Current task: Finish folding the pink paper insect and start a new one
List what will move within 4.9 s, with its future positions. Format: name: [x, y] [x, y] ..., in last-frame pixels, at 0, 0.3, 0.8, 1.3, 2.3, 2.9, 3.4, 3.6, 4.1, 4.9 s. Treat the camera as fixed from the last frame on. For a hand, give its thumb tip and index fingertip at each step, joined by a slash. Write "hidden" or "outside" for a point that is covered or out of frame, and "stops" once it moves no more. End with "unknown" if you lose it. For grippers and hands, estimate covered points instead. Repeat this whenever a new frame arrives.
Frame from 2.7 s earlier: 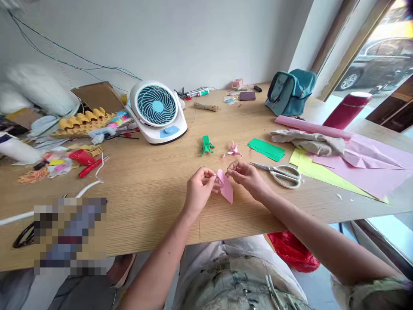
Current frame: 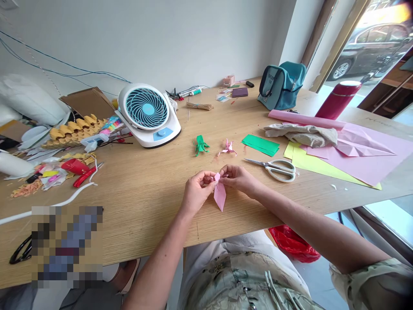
pink folded paper insect: [219, 192] [220, 194] [218, 192] [222, 192] [224, 195] [220, 189] [221, 190] [221, 190] [222, 187] [211, 178]
left hand: [220, 182]/[217, 178] [220, 180]/[215, 179] [219, 180]/[214, 178] [223, 182]/[219, 178] [227, 184]/[221, 184] [221, 177]/[215, 181] [224, 179]/[219, 180] [219, 175]/[218, 181] [221, 177]/[217, 173] [209, 169]/[202, 176]
right hand: [215, 182]/[221, 177] [216, 183]/[220, 177] [216, 180]/[218, 177] [216, 177]/[220, 177] [217, 179]/[222, 179] [214, 186]/[216, 174] [215, 186]/[216, 176] [215, 187]/[215, 175] [215, 182]/[219, 173] [213, 193]/[218, 189]

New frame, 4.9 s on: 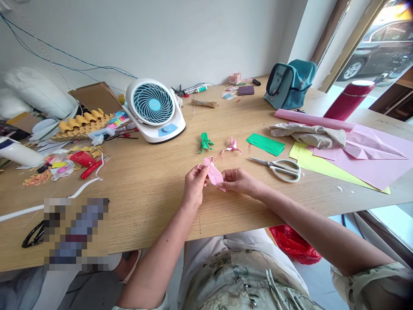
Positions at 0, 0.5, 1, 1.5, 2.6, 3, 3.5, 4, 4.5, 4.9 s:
pink folded paper insect: [214, 175] [211, 172] [211, 171] [211, 172] [209, 170] [211, 171] [218, 174] [226, 184] [224, 182] [233, 173]
left hand: [213, 166]/[205, 172] [207, 162]/[201, 171] [207, 163]/[201, 170] [207, 163]/[201, 171] [205, 162]/[200, 170] [208, 164]/[202, 170] [217, 168]/[211, 174] [227, 174]/[216, 162] [227, 174]/[219, 176] [233, 165]/[226, 168]
right hand: [216, 189]/[222, 186] [216, 188]/[222, 187] [216, 183]/[219, 184] [216, 180]/[221, 183] [215, 180]/[218, 189] [214, 183]/[220, 189] [225, 168]/[226, 168] [226, 166]/[227, 163] [226, 165]/[230, 172] [230, 165]/[233, 166]

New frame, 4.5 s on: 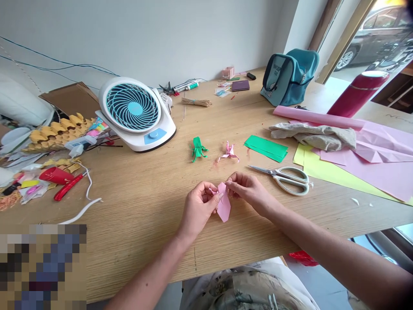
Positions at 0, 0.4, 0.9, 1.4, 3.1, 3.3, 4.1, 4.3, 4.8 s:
pink folded paper insect: [223, 202] [232, 190] [239, 178] [248, 170] hidden hidden [246, 183] stops
pink folded paper insect: [229, 152] [229, 152] [229, 152] [230, 150] [228, 151] [226, 153] [228, 158] [230, 159] [231, 163]
left hand: [225, 193]/[215, 194] [231, 180]/[224, 183] [237, 169]/[230, 174] [232, 146]/[226, 152] [230, 142]/[230, 144] [232, 144]/[231, 144] [229, 134]/[228, 150] [230, 134]/[230, 151] [232, 139]/[233, 152]
right hand: [224, 182]/[229, 188] [228, 180]/[232, 180] [233, 170]/[237, 170] [242, 162]/[246, 161] unknown

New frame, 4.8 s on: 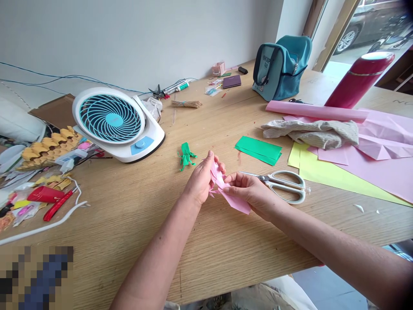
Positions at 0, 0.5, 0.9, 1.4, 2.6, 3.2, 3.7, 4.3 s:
pink folded paper insect: [234, 197] [234, 194] [234, 193] [235, 191] [235, 190] [233, 191] [229, 194] [225, 203]
pink folded paper insect: [216, 174] [217, 171] [217, 170] [216, 166] [218, 170] [216, 169] [206, 169] [205, 182]
left hand: [214, 148]/[218, 161] [213, 150]/[218, 159] [220, 155]/[222, 164] [220, 166]/[225, 164] [227, 176]/[225, 169] [221, 164]/[223, 166] [225, 173]/[224, 174] [223, 186]/[222, 179]
right hand: [221, 189]/[226, 184] [224, 185]/[228, 180] [224, 183]/[228, 179] [226, 181]/[230, 177] [226, 179]/[235, 167] [225, 181]/[234, 168] [222, 187]/[229, 172] [221, 188]/[225, 177]

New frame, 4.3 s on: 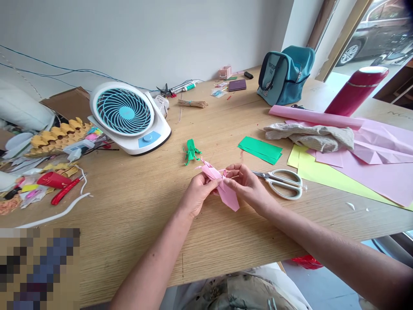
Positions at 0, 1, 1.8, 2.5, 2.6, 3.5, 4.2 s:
pink folded paper insect: [228, 194] [219, 207] [220, 201] [222, 203] [220, 200] [220, 206] [222, 205]
pink folded paper insect: [211, 172] [212, 179] [210, 179] [207, 182] [208, 179] stops
left hand: [227, 178]/[226, 172] [226, 185]/[222, 187] [227, 185]/[221, 191] [228, 190]/[222, 188] [228, 187]/[221, 188] [226, 186]/[220, 188] [219, 178]/[221, 187]
right hand: [225, 179]/[228, 170] [220, 188]/[225, 186] [221, 179]/[227, 182] [224, 180]/[227, 182] [224, 180]/[227, 182] [223, 184]/[224, 178] [216, 197]/[221, 185]

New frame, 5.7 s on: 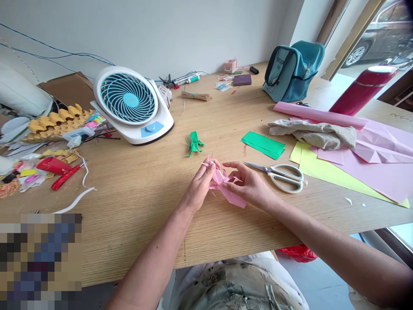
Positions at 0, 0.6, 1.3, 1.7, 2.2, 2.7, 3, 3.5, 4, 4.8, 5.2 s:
pink folded paper insect: [232, 194] [230, 194] [231, 192] [233, 188] [236, 189] [237, 188] [236, 190] [236, 192] [235, 194] [235, 193] [239, 191]
pink folded paper insect: [216, 174] [213, 171] [218, 170] [220, 165] [224, 164] [226, 162] [226, 163] [224, 167] [222, 172] [225, 168] [225, 166]
left hand: [215, 163]/[219, 169] [218, 165]/[215, 167] [218, 163]/[221, 163] [225, 170]/[226, 173] [227, 171]/[226, 178] [222, 169]/[222, 177] [222, 169]/[221, 177] [222, 177]/[220, 183] [220, 181]/[219, 182] [225, 181]/[222, 181] [223, 181]/[223, 181]
right hand: [222, 186]/[222, 168] [220, 190]/[221, 169] [222, 184]/[225, 171] [226, 176]/[227, 166] [227, 173]/[229, 173] [229, 171]/[233, 174] [229, 174]/[233, 176] [227, 178]/[231, 178] [225, 182]/[230, 179] [227, 177]/[227, 179] [227, 177]/[229, 179]

